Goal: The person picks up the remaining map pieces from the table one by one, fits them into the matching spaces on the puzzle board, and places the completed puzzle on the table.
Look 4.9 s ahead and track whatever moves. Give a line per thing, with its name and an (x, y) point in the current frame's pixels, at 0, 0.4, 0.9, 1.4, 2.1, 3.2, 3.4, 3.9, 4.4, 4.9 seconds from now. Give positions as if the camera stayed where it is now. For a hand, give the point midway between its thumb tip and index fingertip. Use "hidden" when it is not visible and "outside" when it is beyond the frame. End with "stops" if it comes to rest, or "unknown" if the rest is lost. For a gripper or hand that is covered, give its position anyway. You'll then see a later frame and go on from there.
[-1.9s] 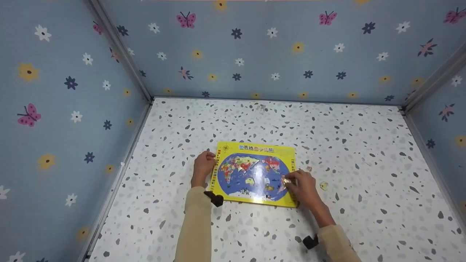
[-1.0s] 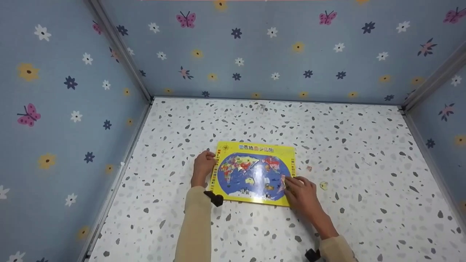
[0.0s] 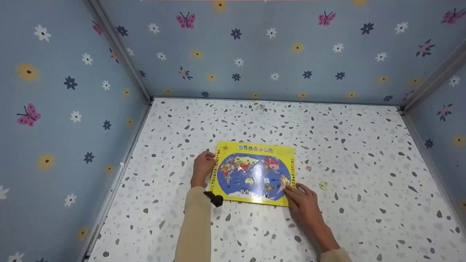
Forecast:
small pink map piece: (308, 168) (308, 168) (308, 168) (309, 169) (307, 169) (292, 170) (288, 172) (284, 175) stops
right hand: (280, 189) (294, 177) (304, 165) (304, 164) (304, 164) (288, 166) (284, 168) (279, 170) stops

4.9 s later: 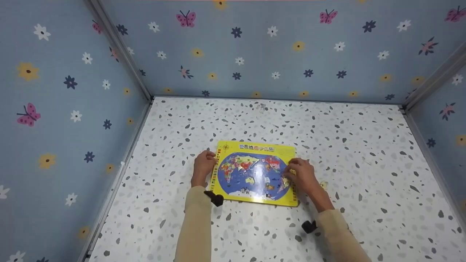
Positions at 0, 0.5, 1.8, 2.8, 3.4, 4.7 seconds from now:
right hand: (279, 170) (279, 171) (283, 170) (304, 171) (314, 175) (321, 180)

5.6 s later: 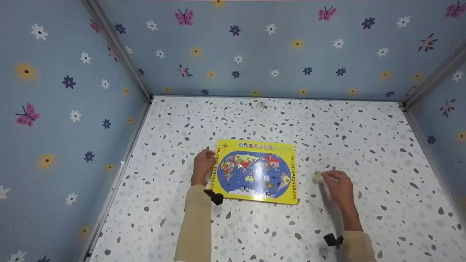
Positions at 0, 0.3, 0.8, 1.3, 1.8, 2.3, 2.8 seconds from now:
yellow-green Australia map piece: (318, 176) (309, 171) (295, 169) (277, 173) (264, 172) (254, 175) (252, 177)
right hand: (316, 170) (308, 166) (293, 165) (275, 168) (263, 167) (252, 169) (249, 172)

